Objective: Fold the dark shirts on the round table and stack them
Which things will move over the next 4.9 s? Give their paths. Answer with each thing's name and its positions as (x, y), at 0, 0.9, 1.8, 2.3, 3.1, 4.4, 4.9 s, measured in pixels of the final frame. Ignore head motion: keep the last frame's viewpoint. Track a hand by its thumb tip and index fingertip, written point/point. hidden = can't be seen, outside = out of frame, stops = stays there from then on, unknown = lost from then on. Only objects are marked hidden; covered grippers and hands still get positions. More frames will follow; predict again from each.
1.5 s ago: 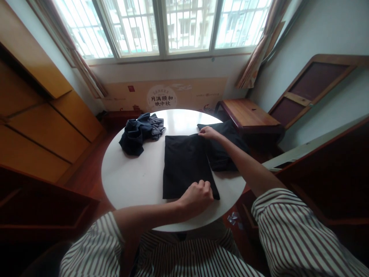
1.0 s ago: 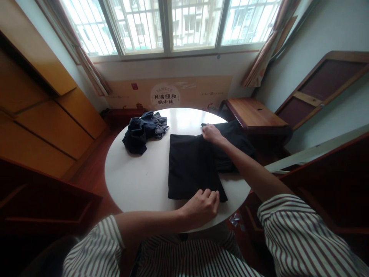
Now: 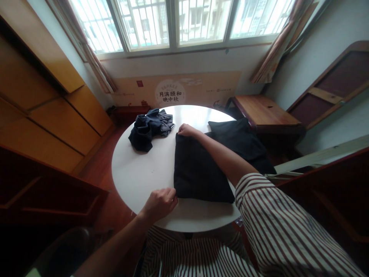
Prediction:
folded black garment: (199, 167) (201, 165) (196, 164) (184, 165) stops
left hand: (173, 195)/(172, 199) (193, 200)/(198, 180) (180, 148)/(172, 154) (173, 134)/(171, 136) (188, 133)/(185, 135) (189, 140)/(191, 137) (190, 140)/(192, 137)
right hand: (179, 135)/(178, 134) (168, 153)/(173, 142) (180, 207)/(172, 186) (186, 202)/(180, 182) (192, 218)/(188, 189) (178, 156)/(176, 156) (183, 191)/(171, 178)

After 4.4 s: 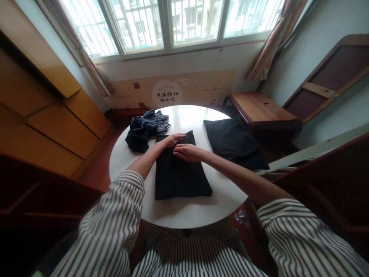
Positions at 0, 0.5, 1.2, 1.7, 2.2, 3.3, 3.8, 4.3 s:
left hand: (185, 139)/(187, 137) (186, 139)/(188, 136) (184, 139)/(187, 137) (163, 140)/(165, 137) (163, 148)/(166, 142) (169, 159)/(174, 153) (156, 152)/(156, 150) (169, 142)/(165, 140)
right hand: (173, 156)/(172, 156) (179, 189)/(166, 177) (159, 205)/(149, 191) (160, 206)/(149, 194) (162, 217)/(149, 202) (187, 182)/(186, 163) (204, 178)/(198, 166) (187, 130)/(191, 131)

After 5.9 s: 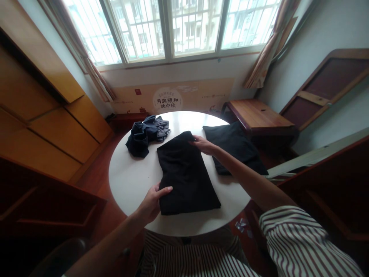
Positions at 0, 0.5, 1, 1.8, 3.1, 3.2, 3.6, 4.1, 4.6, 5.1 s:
folded black garment: (184, 175) (211, 148) (235, 148) (236, 144) (235, 141) (236, 142) (227, 151) stops
dark gray polo shirt with white trim: (159, 129) (159, 129) (159, 129) (159, 129) (159, 129) (159, 129) (159, 129) (159, 129) (157, 129) (159, 142)
crumpled navy shirt: (138, 142) (138, 142) (138, 142) (138, 142) (138, 142) (138, 142) (138, 142) (138, 142) (132, 139) (171, 161)
left hand: (173, 188)/(174, 183) (194, 164)/(193, 151) (229, 161)/(222, 153) (206, 125)/(203, 126) (249, 171)/(250, 161) (250, 179)/(253, 166) (236, 175)/(247, 163) (178, 143)/(178, 139) (148, 134)/(148, 140) (177, 158)/(177, 166)
right hand: (186, 143)/(184, 139) (221, 117)/(218, 111) (238, 134)/(241, 132) (212, 173)/(217, 172) (252, 149)/(256, 152) (242, 145)/(243, 144) (218, 141)/(219, 135) (212, 143)/(210, 135) (185, 165)/(181, 157) unknown

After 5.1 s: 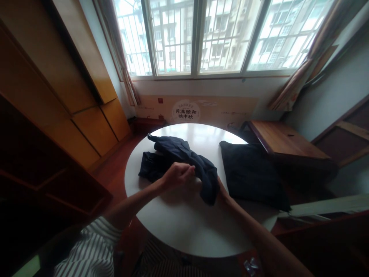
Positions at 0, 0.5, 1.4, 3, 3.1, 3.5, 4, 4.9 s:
dark gray polo shirt with white trim: (176, 150) (175, 156) (175, 157) (212, 151) (211, 153) (193, 141) (187, 154) (196, 139)
crumpled navy shirt: (187, 171) (190, 183) (185, 185) (140, 145) stops
left hand: (193, 169)/(191, 177) (172, 150)/(165, 158) (178, 190)/(178, 168) (194, 162)/(191, 146) (194, 160)/(193, 151) (170, 113)/(171, 114) (188, 113)/(190, 116) (174, 129)/(172, 129)

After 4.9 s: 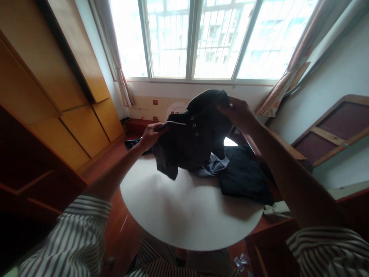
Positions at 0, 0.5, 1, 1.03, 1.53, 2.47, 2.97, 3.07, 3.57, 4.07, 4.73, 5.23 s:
dark gray polo shirt with white trim: (191, 140) (192, 101) (187, 181) (185, 179) (186, 177) (184, 176) (185, 180) (184, 180) (184, 182) (180, 186) stops
left hand: (171, 130)/(169, 130) (130, 2)/outside (166, 128)/(166, 128) (166, 132)/(167, 132) (165, 170)/(169, 163) (126, 227)/(132, 229) (157, 176)/(153, 183) (160, 168)/(156, 176) (162, 172)/(156, 178) (151, 145)/(152, 145) (146, 131)/(145, 129) (167, 131)/(166, 128)

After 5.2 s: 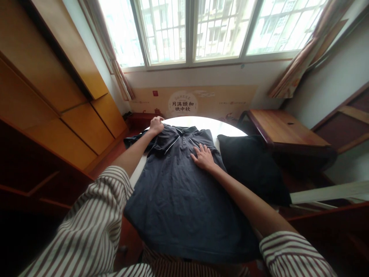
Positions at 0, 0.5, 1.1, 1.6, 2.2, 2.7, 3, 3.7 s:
dark gray polo shirt with white trim: (182, 185) (184, 183) (184, 183) (187, 168) (186, 167) (187, 165) (186, 164) (181, 165)
left hand: (165, 125)/(164, 122) (163, 130)/(159, 128) (161, 121)/(161, 121) (165, 113)/(164, 111) (150, 206)/(158, 204) (145, 195)/(152, 190) (146, 196)/(152, 191) (124, 186)/(123, 180)
right hand: (191, 156)/(194, 147) (202, 131)/(206, 132) (204, 130)/(206, 126) (210, 122)/(215, 114) (213, 230)/(209, 216) (195, 211)/(193, 211) (206, 214)/(203, 215) (208, 211)/(196, 203)

